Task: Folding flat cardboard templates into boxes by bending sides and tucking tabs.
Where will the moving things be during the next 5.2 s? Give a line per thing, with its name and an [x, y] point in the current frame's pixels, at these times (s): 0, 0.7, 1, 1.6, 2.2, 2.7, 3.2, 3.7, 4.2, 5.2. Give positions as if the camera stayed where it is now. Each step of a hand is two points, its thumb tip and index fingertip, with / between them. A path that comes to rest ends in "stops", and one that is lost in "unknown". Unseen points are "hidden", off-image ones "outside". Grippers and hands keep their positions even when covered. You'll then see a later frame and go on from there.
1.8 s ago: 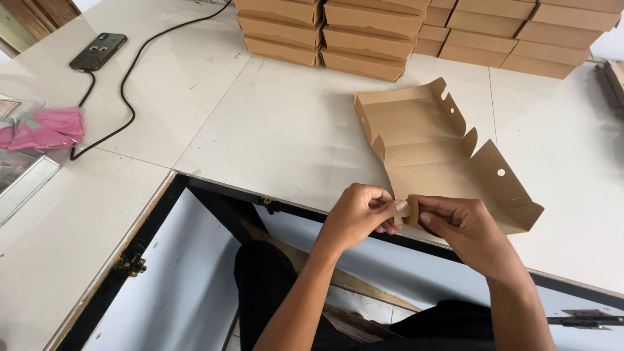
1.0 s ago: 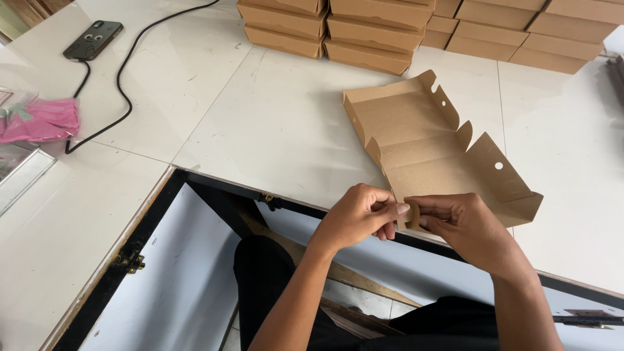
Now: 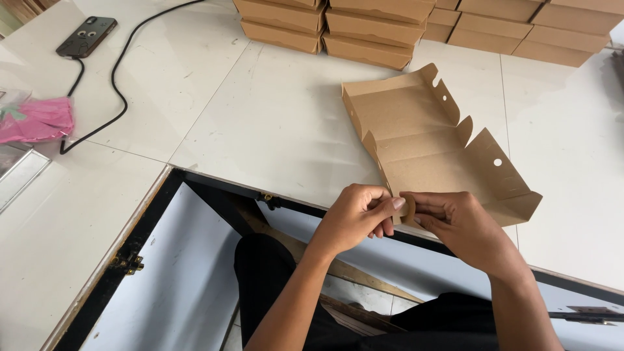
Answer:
brown cardboard box template: [428, 146] [423, 147] [420, 146] [416, 145] [422, 147] [406, 135] [400, 133] [411, 145] stops
left hand: [404, 200]/[390, 225] [404, 206]/[382, 226] [406, 213]/[387, 232] [400, 217]/[390, 231] [397, 212]/[386, 228] [493, 227]/[456, 196] [438, 203]/[427, 210] [440, 217]/[442, 218] [431, 213]/[430, 233] [431, 228]/[443, 224]
right hand: [414, 218]/[403, 228] [410, 222]/[394, 205] [415, 224]/[396, 199] [407, 224]/[389, 207] [402, 219]/[401, 191] [469, 174]/[468, 154] [457, 184]/[461, 160] [443, 221]/[459, 181] [445, 225]/[470, 198] [441, 234]/[453, 213]

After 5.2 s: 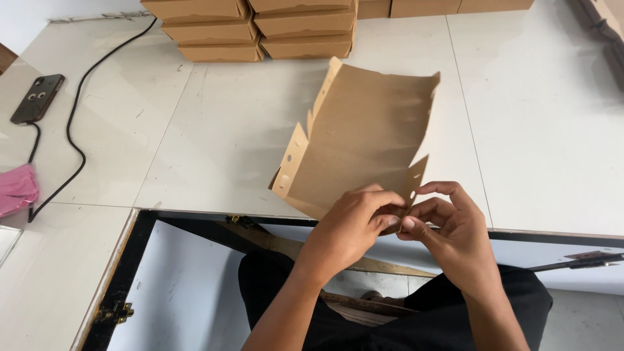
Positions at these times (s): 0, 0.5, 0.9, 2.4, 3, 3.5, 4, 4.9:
brown cardboard box template: [361, 141] [385, 134] [401, 118] [431, 133] [441, 138] [433, 128] [436, 126] [434, 135]
left hand: [393, 218]/[405, 212] [324, 164]/[308, 149] [333, 166]/[333, 150] [350, 147]/[356, 151] [358, 149]/[363, 157] [359, 152]/[359, 164] [356, 138]/[341, 133] [361, 165]/[354, 140]
right hand: [406, 221]/[415, 197] [456, 173]/[449, 163] [333, 122]/[330, 114] [380, 138]/[374, 133] [380, 153]/[394, 154] [376, 155]/[384, 155] [400, 175]/[402, 174] [368, 144]/[360, 143]

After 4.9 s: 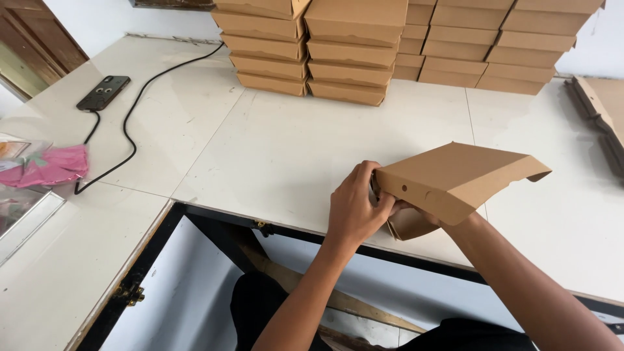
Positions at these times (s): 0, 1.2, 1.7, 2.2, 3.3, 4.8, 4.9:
brown cardboard box template: [449, 181] [431, 160] [397, 158] [433, 122] [419, 101] stops
left hand: [384, 196]/[381, 173] [359, 180]/[364, 158] [344, 129]/[313, 112] [471, 119]/[460, 112] [463, 109]/[451, 95] [458, 119]/[458, 114] [459, 117]/[453, 117]
right hand: [388, 181]/[380, 179] [385, 191]/[389, 179] [436, 173]/[441, 162] [505, 105]/[508, 81] [481, 111]/[487, 112] [469, 120]/[481, 123] [467, 119]/[481, 121]

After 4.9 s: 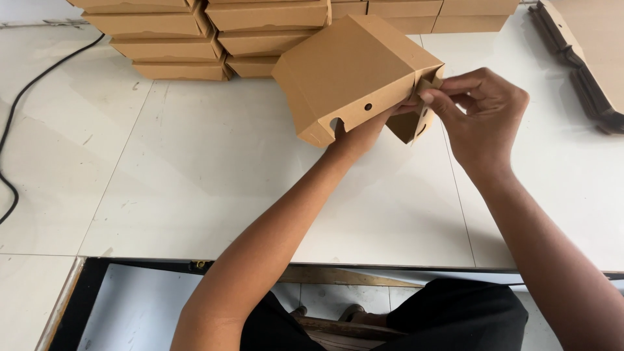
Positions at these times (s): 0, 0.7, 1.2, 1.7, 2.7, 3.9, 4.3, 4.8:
brown cardboard box template: [358, 81] [375, 73] [390, 81] [391, 75] [378, 138] [348, 109] [334, 116] [338, 120]
left hand: [411, 91]/[404, 91] [422, 103]/[412, 70] [387, 56]/[393, 62] [419, 86]/[416, 80] [401, 98]/[428, 75] [291, 129]/[287, 118] [289, 131]/[285, 121] [301, 146]/[291, 146]
right hand: [422, 90]/[439, 91] [436, 93]/[435, 53] [418, 111]/[442, 48] [434, 87]/[442, 68] [462, 70]/[458, 62] [306, 117]/[304, 91] [316, 114]/[332, 101] [304, 136]/[302, 122]

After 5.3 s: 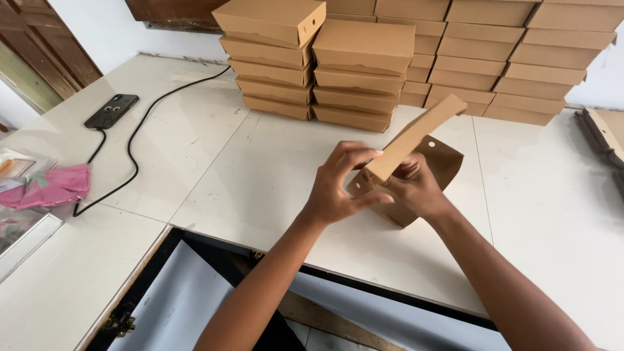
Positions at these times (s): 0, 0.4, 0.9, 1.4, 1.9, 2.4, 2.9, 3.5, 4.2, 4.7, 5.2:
brown cardboard box template: [414, 161] [416, 165] [388, 175] [389, 184] [386, 184] [394, 210] [397, 211] [411, 230] [411, 209] [399, 204] [396, 209]
left hand: [394, 201]/[379, 151] [367, 175]/[382, 152] [312, 143]/[335, 119] [325, 149]/[351, 127] [336, 159]/[326, 115] [342, 234]/[343, 191] [343, 265]/[349, 206] [341, 263]/[367, 219] [354, 229]/[365, 197] [322, 207]/[347, 197] [327, 207]/[342, 198]
right hand: [369, 180]/[369, 173] [366, 171]/[360, 172] [415, 159]/[422, 159] [430, 156]/[470, 107] [446, 151]/[450, 122] [470, 202]/[467, 179] [471, 225]/[464, 194] [473, 227]/[464, 197] [472, 224]/[466, 193] [469, 227]/[462, 194] [459, 230]/[454, 199]

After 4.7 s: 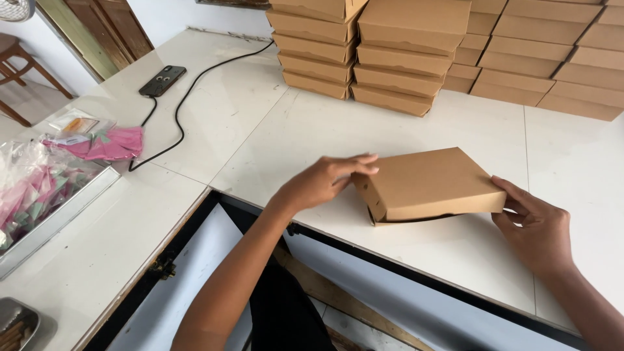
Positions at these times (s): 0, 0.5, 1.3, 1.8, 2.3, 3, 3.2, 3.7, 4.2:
brown cardboard box template: [429, 185] [425, 190] [437, 188] [469, 158] [477, 154] stops
left hand: [350, 181]/[376, 172] [355, 182]/[371, 174] [390, 196]/[408, 188] [430, 157]/[439, 137] [425, 144]/[434, 138] [426, 127]/[435, 126] [431, 133]/[434, 129] [435, 143]/[432, 130] [431, 135]/[432, 128]
right hand: [501, 215]/[498, 180] [490, 217]/[489, 185] [490, 211]/[493, 180] [535, 152]/[532, 137] [538, 145]/[534, 135] [537, 139]/[533, 133] [540, 136]/[534, 132] [541, 149]/[539, 139] [541, 152]/[533, 139]

